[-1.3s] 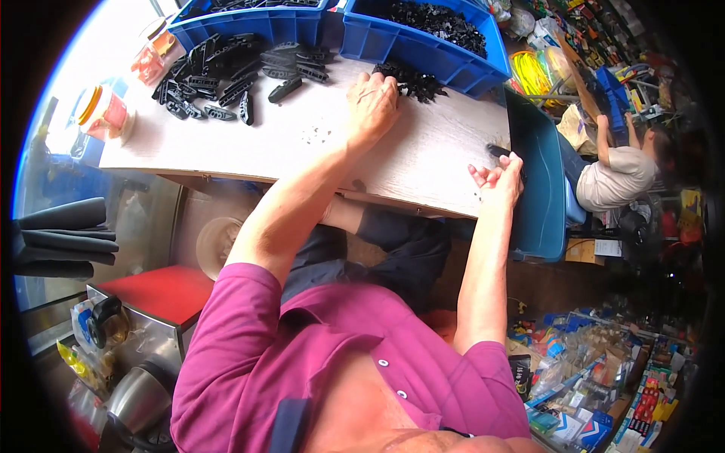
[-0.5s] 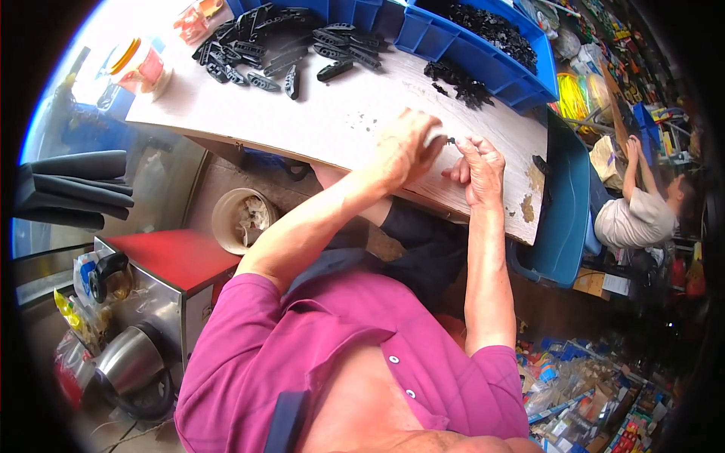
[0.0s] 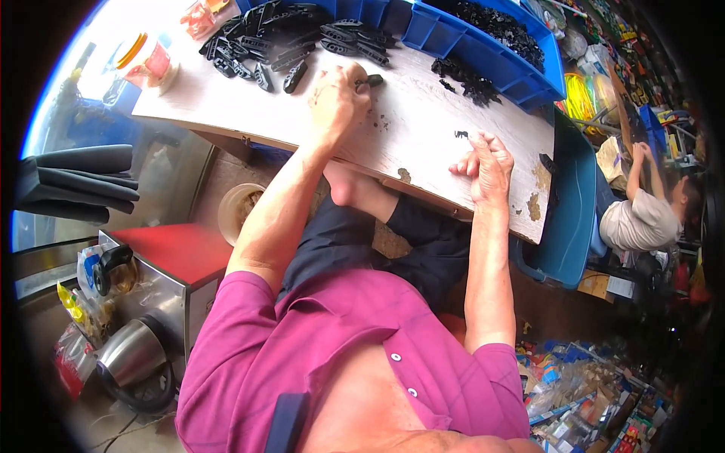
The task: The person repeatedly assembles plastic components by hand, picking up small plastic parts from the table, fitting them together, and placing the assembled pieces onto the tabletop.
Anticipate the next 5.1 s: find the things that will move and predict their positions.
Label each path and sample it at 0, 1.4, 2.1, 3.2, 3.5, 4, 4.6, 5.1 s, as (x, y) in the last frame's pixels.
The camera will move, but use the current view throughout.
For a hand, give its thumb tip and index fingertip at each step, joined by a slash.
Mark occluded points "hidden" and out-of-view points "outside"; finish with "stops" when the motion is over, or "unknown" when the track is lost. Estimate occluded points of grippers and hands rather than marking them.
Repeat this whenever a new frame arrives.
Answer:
black oblong plastic housing: (367, 82) (416, 124) (448, 138) (449, 137) (453, 145) (453, 147) (543, 164) hidden
left hand: (365, 84)/(359, 78) (405, 127)/(408, 113) (460, 146)/(458, 138) (454, 148)/(456, 136) (456, 134)/(456, 135) (452, 134)/(452, 136) (439, 88)/(440, 87) (472, 133)/(466, 138)
right hand: (473, 135)/(474, 136) (469, 134)/(467, 135) (469, 140)/(470, 138) (468, 140)/(469, 137) (467, 139)/(469, 137) (464, 137)/(456, 148) (557, 170)/(543, 174) (479, 137)/(477, 135)

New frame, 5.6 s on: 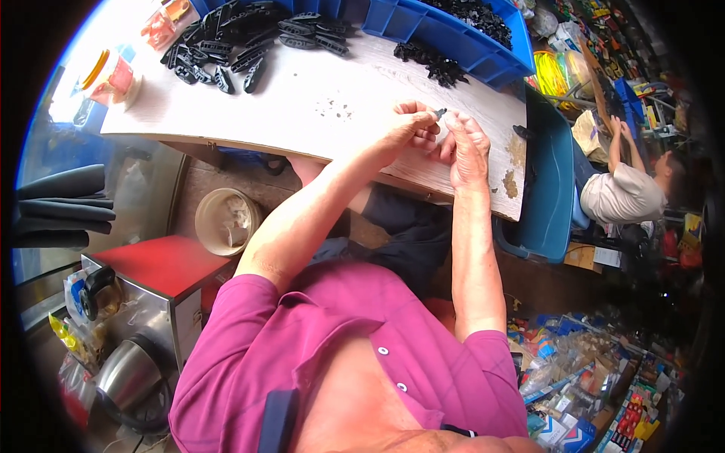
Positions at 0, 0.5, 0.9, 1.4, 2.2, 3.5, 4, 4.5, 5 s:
small black plastic clip: (441, 112) (433, 125) (435, 123) (437, 117) (434, 109) hidden hidden hidden hidden
black oblong plastic housing: (254, 75) (260, 70) (295, 79) (337, 92) (389, 108) (414, 128) (505, 127) hidden hidden
left hand: (434, 116)/(436, 119) (254, 67)/(245, 68) (293, 85)/(283, 73) (338, 104)/(332, 89) (390, 116)/(386, 106) (409, 115)/(411, 119) (415, 125)/(415, 122) (419, 133)/(420, 130) (403, 60)/(400, 51)
right hand: (450, 119)/(446, 115) (444, 121)/(444, 121) (448, 120)/(446, 121) (450, 116)/(448, 117) (449, 109)/(445, 108) (425, 117)/(424, 136) (512, 138)/(496, 142) (497, 135)/(495, 144) (477, 126)/(474, 134)

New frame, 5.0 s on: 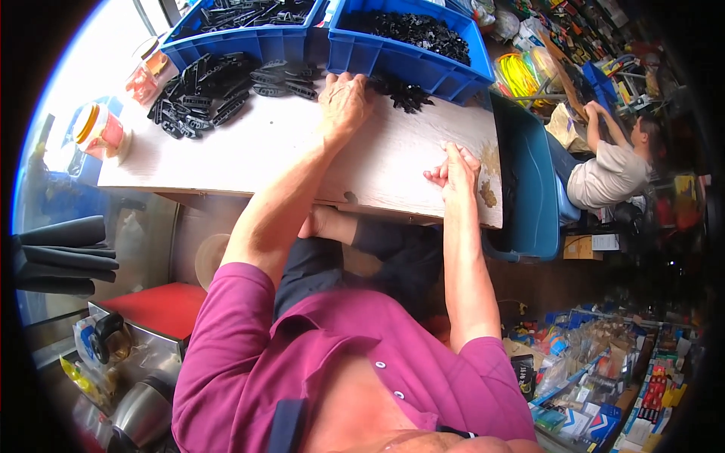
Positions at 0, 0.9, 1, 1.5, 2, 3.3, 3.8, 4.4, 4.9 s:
black oblong plastic housing: hidden hidden hidden (300, 89) (309, 88) (361, 145) (357, 137) (356, 156) (380, 153)
left hand: (366, 93)/(363, 84) (364, 104)/(365, 99) (372, 110)/(373, 106) (390, 133)/(390, 138) (300, 97)/(309, 81) (360, 153)/(354, 142) (354, 148)/(356, 132) (351, 158)/(352, 145) (387, 158)/(383, 148)
right hand: (445, 143)/(443, 151) (442, 140)/(441, 148) (441, 140)/(441, 148) (400, 143)/(402, 144) (399, 145)/(400, 145) stops

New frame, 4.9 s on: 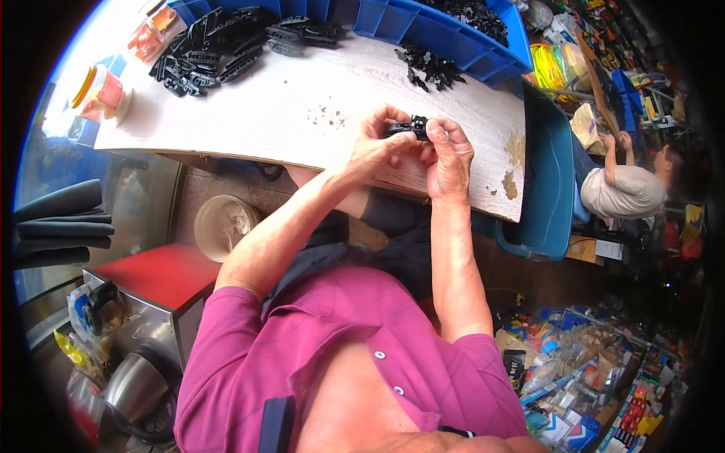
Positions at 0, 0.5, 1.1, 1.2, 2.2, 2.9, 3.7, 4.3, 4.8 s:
black oblong plastic housing: (404, 128) (405, 124) (416, 137) (417, 137) hidden hidden hidden hidden hidden
small black plastic clip: hidden hidden hidden hidden (429, 114) (423, 122) (423, 120) (410, 119) (407, 122)
black oblong plastic housing: (239, 67) (239, 67) (239, 67) (239, 67) (239, 67) (253, 72) (270, 78) (390, 122) (401, 130)
left hand: (412, 135)/(408, 123) (416, 126)/(414, 122) (411, 121)/(415, 124) (412, 121)/(417, 124) (422, 107)/(422, 111) (257, 83)/(262, 63) (275, 86)/(265, 75) (403, 131)/(404, 118) (400, 114)/(399, 119)
right hand: (431, 126)/(430, 122) (427, 126)/(426, 123) (427, 122)/(421, 136) (429, 123)/(423, 136) (442, 117)/(440, 115) (435, 120)/(436, 122) (436, 118)/(436, 121) (422, 118)/(421, 117) (414, 118)/(414, 120)

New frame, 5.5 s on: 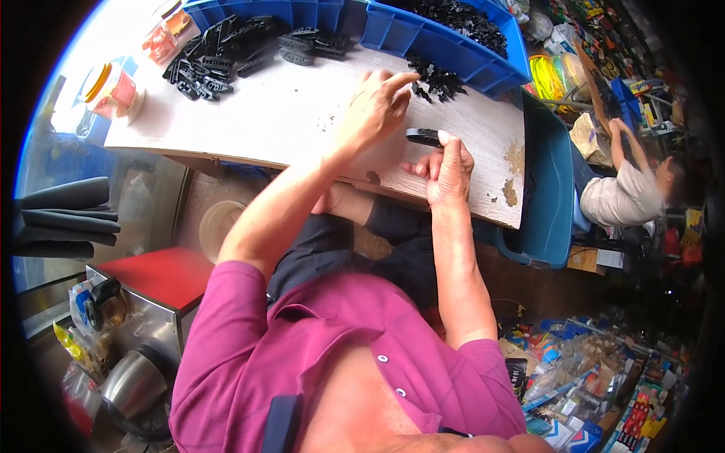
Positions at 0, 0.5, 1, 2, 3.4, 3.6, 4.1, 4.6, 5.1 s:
black oblong plastic housing: (297, 57) (297, 57) (297, 57) (328, 72) (379, 128) (383, 118) (411, 132) (415, 137) (413, 141)
left hand: (410, 95)/(415, 85) (412, 95)/(412, 90) (411, 119)/(410, 121) (324, 79)/(324, 64) (370, 132)/(371, 120) (377, 125)/(379, 110) (421, 138)/(419, 127) (417, 125)/(416, 126) (409, 123)/(408, 130)
right hand: (446, 133)/(439, 149) (524, 155)/(514, 161) (431, 128)/(431, 127) (436, 128)/(435, 132) (441, 130)/(440, 131) (442, 128)/(439, 128) (437, 128)/(437, 128) (429, 129)/(430, 128) (423, 128)/(418, 142)

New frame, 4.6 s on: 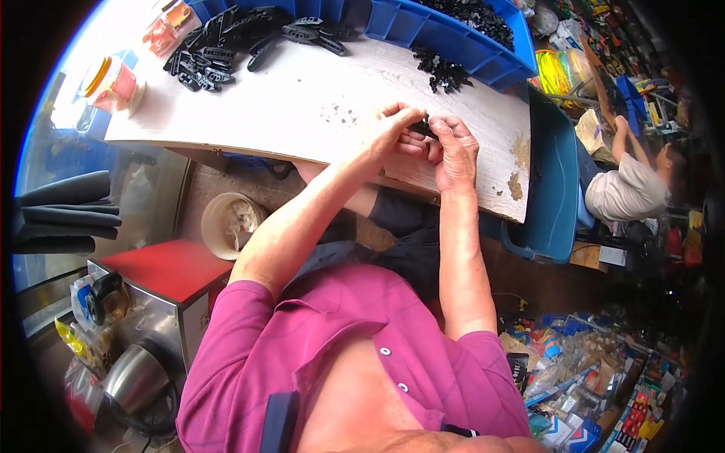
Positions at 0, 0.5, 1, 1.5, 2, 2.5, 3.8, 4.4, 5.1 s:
black oblong plastic housing: (420, 128) (419, 132) (441, 128) hidden hidden hidden hidden hidden hidden
small black plastic clip: hidden hidden hidden (431, 95) (438, 119) (438, 116) (442, 119) (446, 118) (443, 124)
black oblong plastic housing: (332, 45) (332, 45) (332, 45) (332, 45) (332, 45) (332, 45) (347, 65) (382, 91) (393, 125)
black oblong plastic housing: hidden hidden hidden (299, 34) (299, 34) (299, 34) (282, 56) (299, 62) (299, 62)
left hand: (423, 116)/(422, 117) (414, 114)/(413, 121) (424, 101)/(427, 88) (422, 91)/(427, 88) (439, 111)/(439, 115) (433, 113)/(434, 115) (340, 58)/(328, 61) (377, 102)/(370, 90) (390, 129)/(382, 123)
right hand: (434, 120)/(436, 120) (429, 119)/(423, 133) (463, 125)/(448, 140) (528, 145)/(518, 151) (448, 113)/(446, 114) (450, 117)/(445, 118) (453, 119)/(454, 123) (457, 119)/(455, 123) (455, 126)/(454, 129)

